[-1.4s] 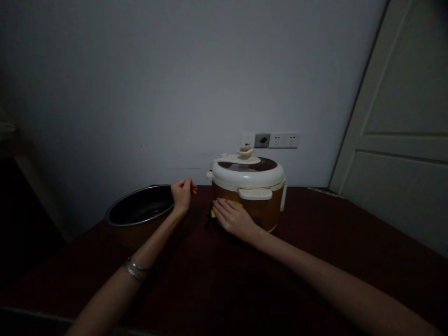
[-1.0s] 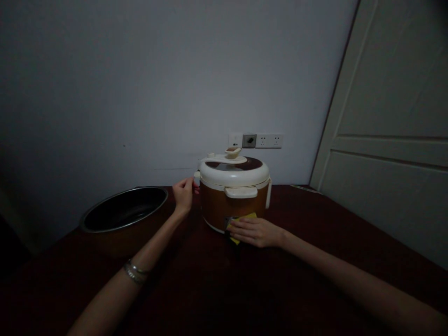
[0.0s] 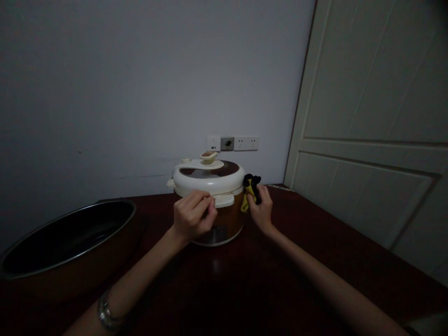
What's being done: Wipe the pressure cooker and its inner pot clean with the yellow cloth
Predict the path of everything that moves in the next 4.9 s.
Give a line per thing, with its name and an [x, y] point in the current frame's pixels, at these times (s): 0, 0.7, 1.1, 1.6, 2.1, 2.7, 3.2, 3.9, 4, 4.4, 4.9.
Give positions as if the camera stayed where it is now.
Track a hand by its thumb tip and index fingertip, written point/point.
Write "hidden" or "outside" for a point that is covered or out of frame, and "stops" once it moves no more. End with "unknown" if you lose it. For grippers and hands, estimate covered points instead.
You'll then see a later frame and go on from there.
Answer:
yellow and black cloth: [250, 189] [246, 194] [235, 175] [188, 193] [212, 233] [252, 219] [232, 247] [224, 247] [232, 243] [257, 267] [261, 255]
left hand: [213, 205]/[216, 206] [216, 206]/[217, 211] [209, 200]/[214, 204] [139, 160]/[149, 163] [137, 167]/[146, 170] [212, 195]/[213, 179] [219, 204]/[221, 202] [217, 207]/[221, 204] [217, 207]/[221, 204] [210, 168]/[207, 177] [213, 163]/[218, 156]
right hand: [251, 193]/[250, 186] [252, 199]/[246, 191] [241, 181]/[234, 171] [169, 205]/[169, 195] [210, 249]/[199, 244] [252, 214]/[254, 211] [234, 238]/[239, 236] [223, 256]/[217, 254] [233, 252]/[227, 250] [270, 279]/[245, 254] [273, 248]/[264, 242]

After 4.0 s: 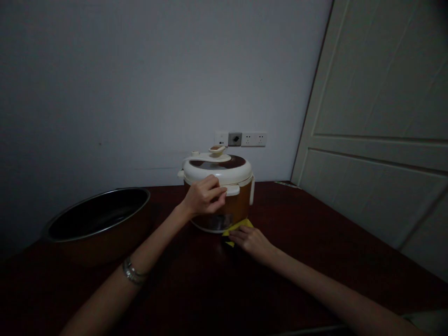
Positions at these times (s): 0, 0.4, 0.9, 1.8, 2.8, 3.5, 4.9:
yellow and black cloth: [237, 231] [259, 251] [263, 242] [261, 204] hidden hidden hidden
white and brown pressure cooker lid: [217, 167] [221, 166] [218, 166] hidden [214, 131] [212, 129] [211, 134]
left hand: [223, 195]/[228, 193] [219, 160]/[215, 168] [221, 156]/[226, 150] unknown
right hand: [237, 239]/[231, 238] [270, 264]/[248, 241] [275, 237]/[267, 232] [260, 157]/[254, 143] [235, 110]/[230, 108] [225, 100]/[224, 110] [221, 107]/[220, 110]

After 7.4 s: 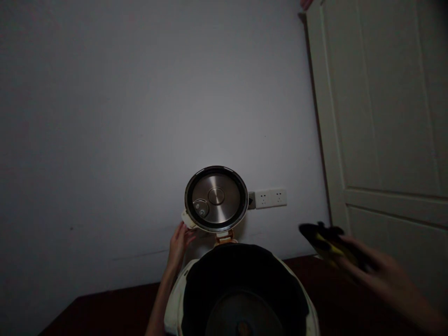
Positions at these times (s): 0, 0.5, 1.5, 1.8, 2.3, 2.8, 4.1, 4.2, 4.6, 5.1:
yellow and black cloth: hidden [204, 185] [227, 193] [225, 210] [213, 196] [221, 202] [208, 184] [215, 181] [229, 198] [210, 219]

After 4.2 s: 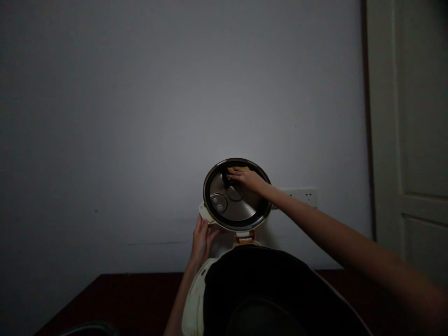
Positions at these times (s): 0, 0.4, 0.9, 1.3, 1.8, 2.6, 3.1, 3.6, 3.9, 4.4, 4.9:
yellow and black cloth: [234, 174] [249, 194] [228, 215] [245, 204] [225, 177] [242, 184] [232, 195] [246, 185] [244, 209] [218, 190] [232, 210]
right hand: [236, 181]/[227, 178] [254, 206]/[242, 199] [236, 221]/[224, 217] [254, 207]/[246, 207] [228, 182]/[222, 178] [247, 189]/[240, 184] [234, 204]/[226, 201] [248, 191]/[241, 185] [247, 217]/[238, 212] [226, 197]/[214, 188] [239, 216]/[227, 214]

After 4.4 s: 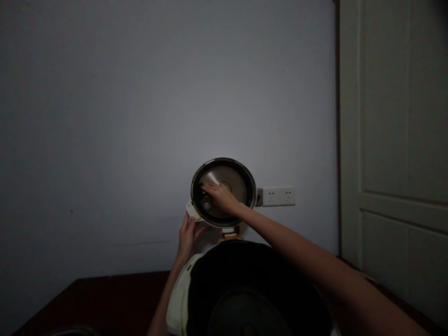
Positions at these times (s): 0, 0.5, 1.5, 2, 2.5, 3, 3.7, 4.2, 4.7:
yellow and black cloth: [206, 189] [219, 208] [219, 183] [203, 189] [219, 174] [223, 177] [234, 180] [214, 210] [216, 190]
right hand: [213, 196]/[201, 187] [225, 214]/[214, 212] [227, 185]/[218, 180] [209, 194]/[200, 190] [223, 178]/[216, 173] [227, 183]/[220, 178] [237, 186]/[234, 180] [217, 216]/[214, 215] [210, 202]/[206, 199]

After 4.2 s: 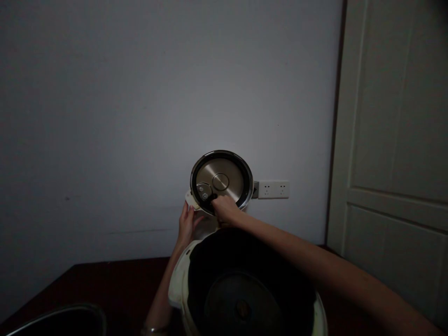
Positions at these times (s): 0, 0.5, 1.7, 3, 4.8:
yellow and black cloth: [212, 201] [214, 182] [228, 194] [222, 218] [257, 178]
left hand: [194, 205]/[191, 197] [194, 205]/[190, 198] [194, 206]/[191, 199] [179, 205]/[189, 199] [194, 206]/[192, 198]
right hand: [215, 207]/[212, 206] [209, 193]/[204, 190] [234, 198]/[229, 195] [229, 228]/[216, 226] [252, 196]/[252, 199]

